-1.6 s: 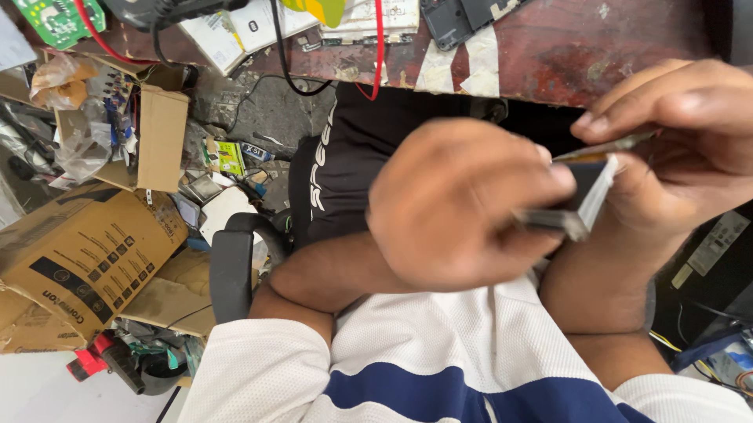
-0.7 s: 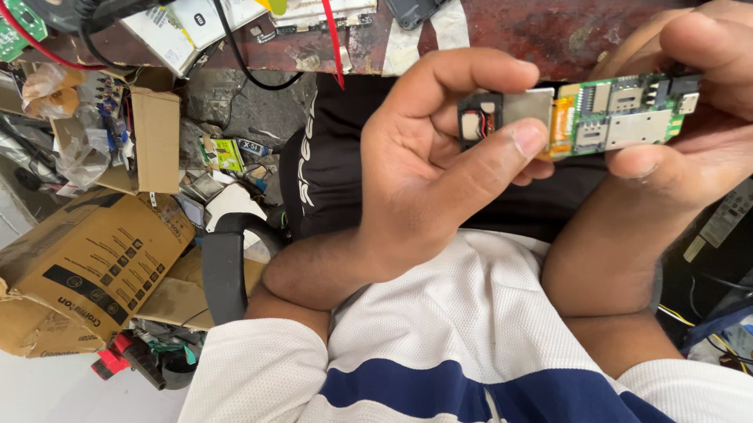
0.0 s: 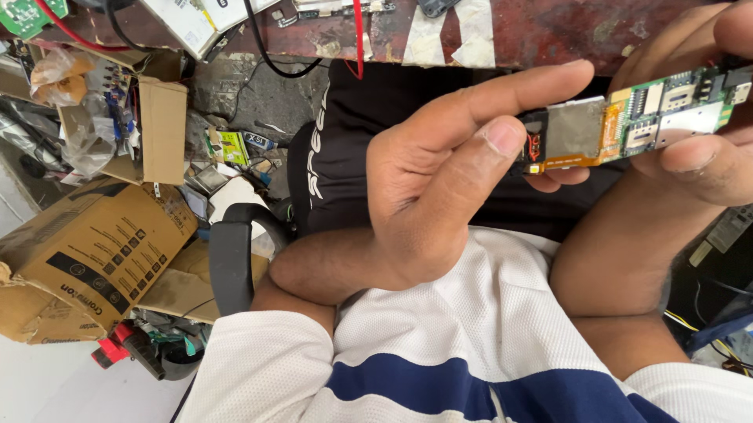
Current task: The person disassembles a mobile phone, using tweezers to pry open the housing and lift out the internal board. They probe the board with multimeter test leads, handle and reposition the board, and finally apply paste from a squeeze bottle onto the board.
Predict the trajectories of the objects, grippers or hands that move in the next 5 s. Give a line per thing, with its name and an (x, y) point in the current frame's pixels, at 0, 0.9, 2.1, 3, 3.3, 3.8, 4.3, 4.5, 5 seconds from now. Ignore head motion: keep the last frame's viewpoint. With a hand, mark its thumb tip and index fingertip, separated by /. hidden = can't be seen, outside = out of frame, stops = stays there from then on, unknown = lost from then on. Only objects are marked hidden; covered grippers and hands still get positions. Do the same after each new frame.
green phone circuit board with screen: (629, 121) (616, 131) (613, 138) (610, 141) (609, 124) (506, 27) (551, 10) (544, 15) (549, 17)
left hand: (497, 127)/(549, 87) (480, 137)/(539, 77) (565, 173)/(565, 122) (573, 174)/(570, 113) (592, 169)/(589, 103) (527, 54)/(510, 38) (578, 31)/outside (536, 57)/outside (522, 62)/(515, 4)
right hand: (671, 157)/(723, 15) (660, 163)/(715, 17) (656, 179)/(740, 36) (666, 174)/outside (663, 128)/(720, 32) outside outside outside (692, 7)/outside

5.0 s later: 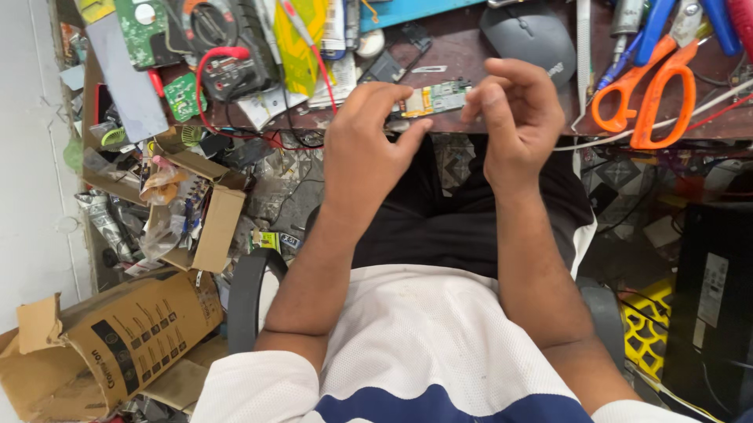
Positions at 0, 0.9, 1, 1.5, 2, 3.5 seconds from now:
left hand: (422, 124)/(405, 93) (229, 338)/(190, 246) (259, 282)/(219, 194) (360, 231)/(334, 228) (460, 271)/(463, 276) (376, 143)/(333, 129)
right hand: (498, 92)/(507, 65) (671, 391)/outside (507, 363)/(532, 251) (336, 325)/(326, 261) (439, 305)/(427, 279) outside

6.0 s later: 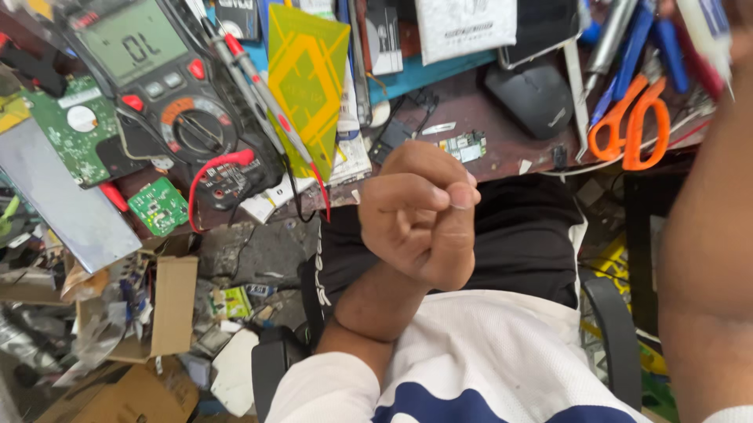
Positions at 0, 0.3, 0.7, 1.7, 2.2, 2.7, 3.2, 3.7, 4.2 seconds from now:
green phone circuit board with screen: (455, 149) (455, 149) (455, 149) (471, 170) (490, 167) (493, 167) (497, 163) stops
paste syringe with dark label: (706, 29) (668, 140) (603, 244) (590, 206) (601, 208) (590, 182) (587, 189) stops
left hand: (458, 185)/(429, 190) (466, 164)/(437, 156) (549, 267)/(527, 233) (474, 174)/(470, 163) (488, 169)/(479, 150) (495, 160)/(465, 125) (497, 165)/(468, 133) (499, 164)/(475, 135) (501, 164)/(479, 137)
right hand: (633, 0)/(635, 17) (639, 128)/(623, 141) (684, 236)/(643, 266) (696, 238)/(657, 243) (697, 250)/(667, 255) (661, 216)/(645, 230) (662, 229)/(635, 238) (654, 228)/(635, 239) (656, 221)/(635, 234)

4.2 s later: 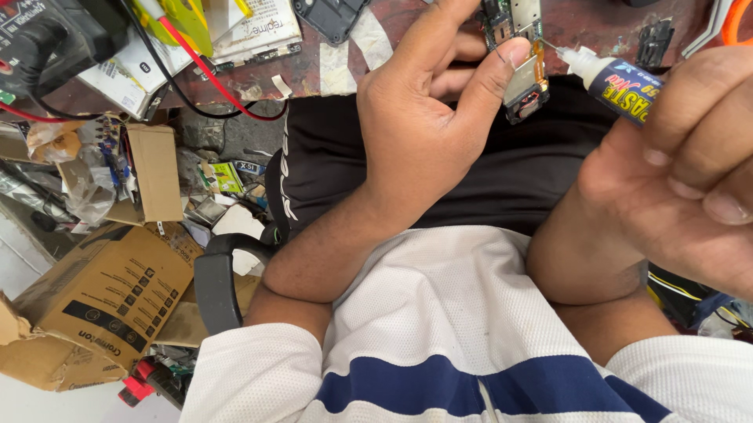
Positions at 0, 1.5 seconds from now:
left hand: (517, 50)/outside (514, 52)/(493, 8)
right hand: (747, 181)/(699, 191) (719, 180)/(682, 189)

